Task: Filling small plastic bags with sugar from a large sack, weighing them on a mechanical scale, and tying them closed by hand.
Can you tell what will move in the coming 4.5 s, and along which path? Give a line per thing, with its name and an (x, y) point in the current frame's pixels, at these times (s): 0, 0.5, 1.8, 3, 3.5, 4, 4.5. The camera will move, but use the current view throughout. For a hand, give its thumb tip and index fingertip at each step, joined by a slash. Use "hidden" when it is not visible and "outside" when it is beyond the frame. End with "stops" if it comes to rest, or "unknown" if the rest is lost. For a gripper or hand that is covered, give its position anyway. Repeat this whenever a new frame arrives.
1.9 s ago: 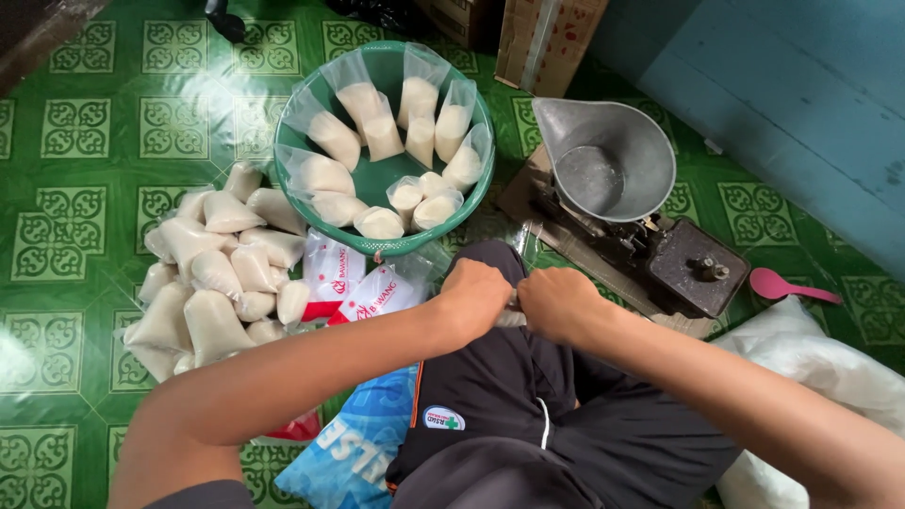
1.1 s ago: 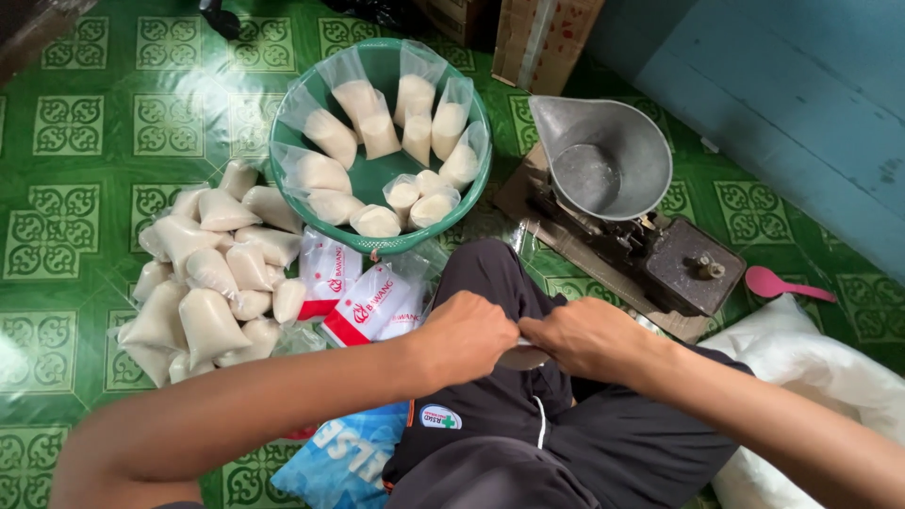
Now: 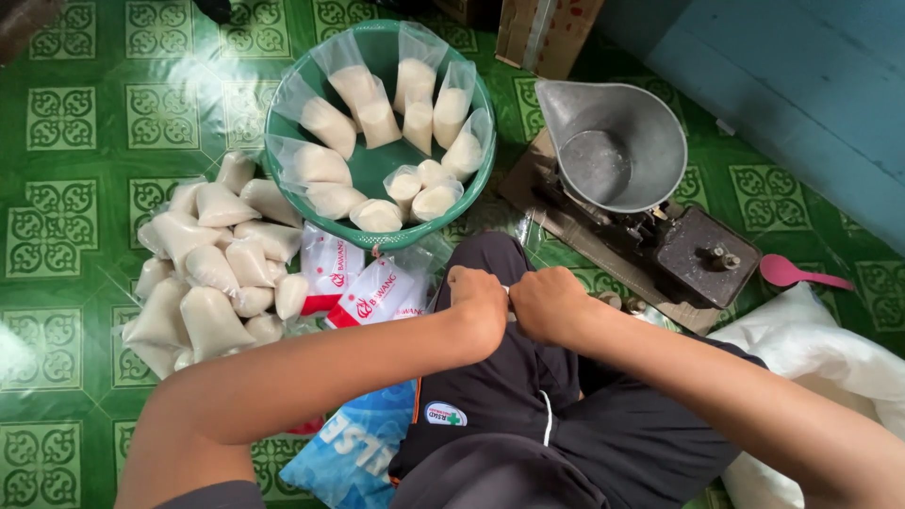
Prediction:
small plastic bag of sugar: (509, 304) (514, 313) (647, 266) (642, 451) (565, 384) (571, 280) (745, 452)
left hand: (476, 309)/(478, 317) (507, 306)/(500, 331) (635, 265)/(612, 263) (590, 419)/(563, 413) (566, 364)/(536, 361) (566, 276)/(547, 302) (670, 449)/(639, 421)
right hand: (529, 305)/(540, 316) (523, 304)/(540, 328) (618, 289)/(622, 290) (701, 414)/(686, 401) (610, 372)/(631, 361) (572, 298)/(567, 314) (618, 348)/(627, 347)

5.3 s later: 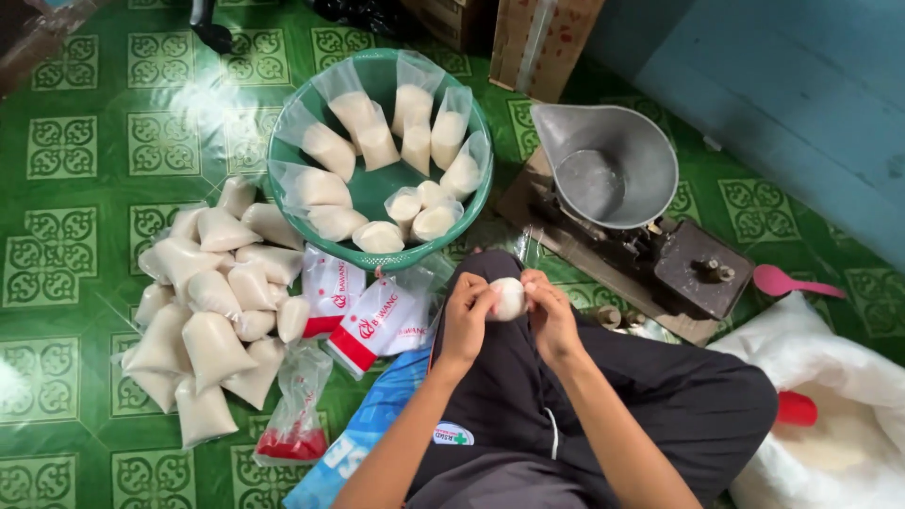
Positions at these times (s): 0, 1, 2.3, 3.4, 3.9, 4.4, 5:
left hand: (497, 293)/(489, 318) (497, 292)/(503, 282) (502, 294)/(492, 287) (500, 293)/(500, 289) (511, 293)/(506, 291) (489, 289)/(489, 296) (507, 301)/(498, 292)
right hand: (529, 288)/(537, 313) (517, 294)/(504, 286) (513, 294)/(502, 286) (505, 296)/(509, 293) (511, 291)/(518, 292) (522, 284)/(521, 293) (521, 290)/(520, 293)

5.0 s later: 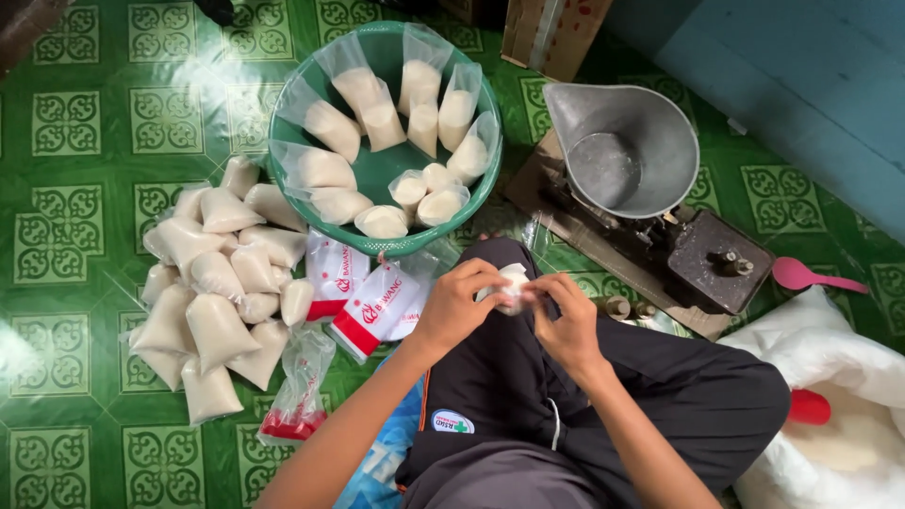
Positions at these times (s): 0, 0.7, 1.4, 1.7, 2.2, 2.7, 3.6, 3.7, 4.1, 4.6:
left hand: (511, 301)/(502, 291) (510, 294)/(503, 320) (505, 289)/(501, 314) (509, 297)/(501, 318) (516, 286)/(503, 295) (519, 282)/(501, 265) (521, 299)/(518, 309) (521, 300)/(518, 310) (526, 302)/(518, 316) (518, 290)/(513, 304)
right hand: (526, 289)/(525, 292) (534, 276)/(533, 286) (524, 276)/(532, 283) (530, 279)/(535, 286) (515, 280)/(521, 288) (512, 287)/(511, 280) (525, 273)/(523, 274) (526, 273)/(527, 276) (535, 272)/(533, 277) (523, 278)/(521, 277)

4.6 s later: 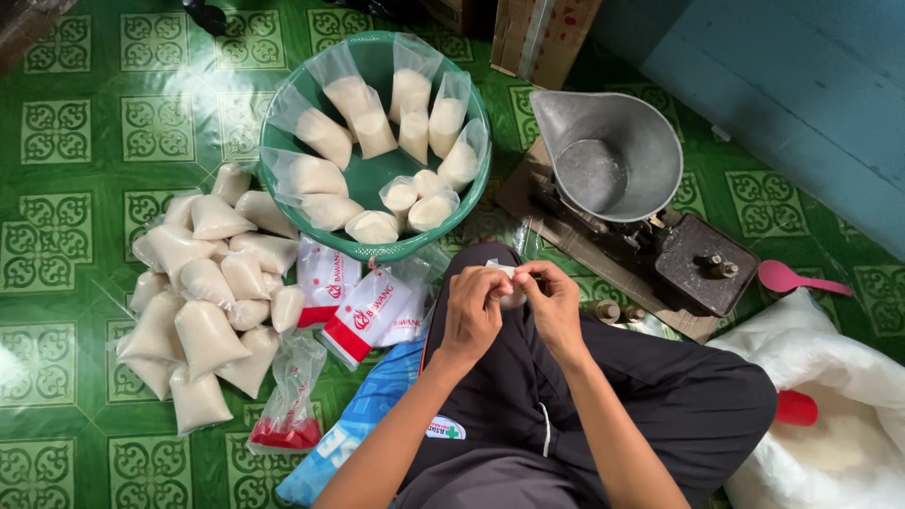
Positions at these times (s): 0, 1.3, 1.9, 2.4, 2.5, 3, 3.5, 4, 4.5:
left hand: (512, 282)/(508, 296) (509, 282)/(501, 251) (505, 285)/(504, 277) (502, 287)/(501, 270) (505, 287)/(509, 275) (503, 289)/(498, 289) (494, 282)/(488, 281) (507, 286)/(492, 279) (492, 278)/(484, 273)
right hand: (518, 273)/(516, 272) (503, 285)/(504, 279) (518, 273)/(514, 285) (509, 296)/(510, 291) (510, 296)/(511, 291) (507, 286)/(512, 294) (518, 280)/(513, 287) (514, 289)/(520, 294) (484, 314)/(518, 270)

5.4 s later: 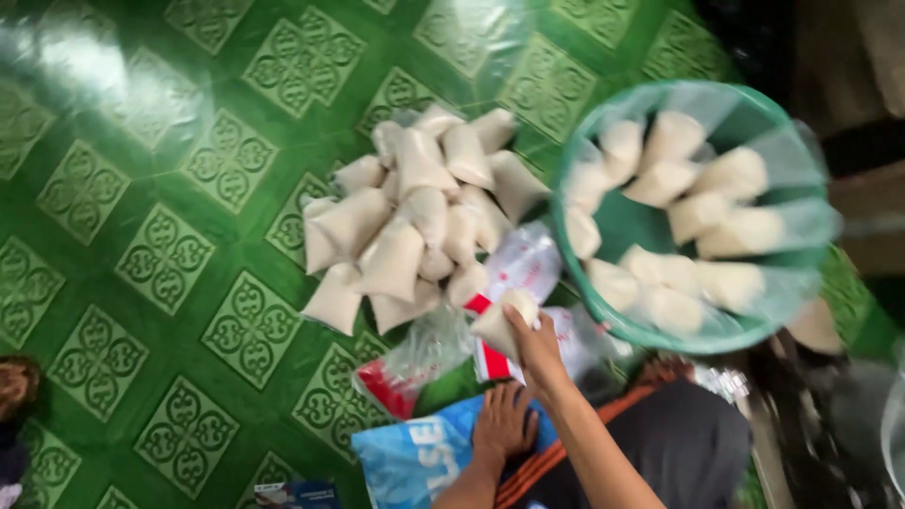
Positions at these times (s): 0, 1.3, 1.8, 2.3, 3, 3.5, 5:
small plastic bag of sugar: (505, 324) (443, 199) stops
small plastic bag of sugar: (699, 215) (683, 219) (733, 213) outside outside outside outside
right hand: (513, 311)/(528, 311) (698, 225)/(712, 213) (757, 224)/(755, 227) outside outside outside outside

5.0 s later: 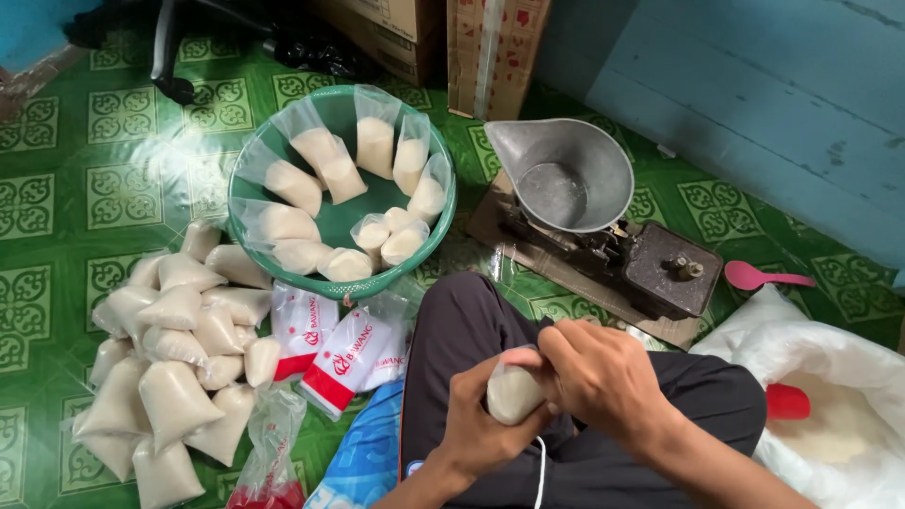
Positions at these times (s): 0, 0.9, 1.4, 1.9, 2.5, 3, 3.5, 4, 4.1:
small plastic bag of sugar: (513, 392) (528, 386) (530, 363) (512, 384) (503, 378) (504, 388) (514, 427) (488, 389) (492, 360)
left hand: (553, 409)/(547, 370) (554, 406)/(539, 370) (551, 407)/(521, 330) (532, 435)/(538, 376) (537, 419)/(526, 361) (526, 405)/(520, 382) (539, 447)/(535, 428) (511, 407)/(502, 387) (505, 377)/(497, 357)
right hand: (533, 354)/(555, 356) (578, 369)/(558, 317) (528, 450)/(499, 423) (492, 379)/(482, 349) (541, 366)/(546, 357) (504, 384)/(518, 343) (501, 383)/(550, 388) (502, 367)/(513, 345) (519, 354)/(497, 310)

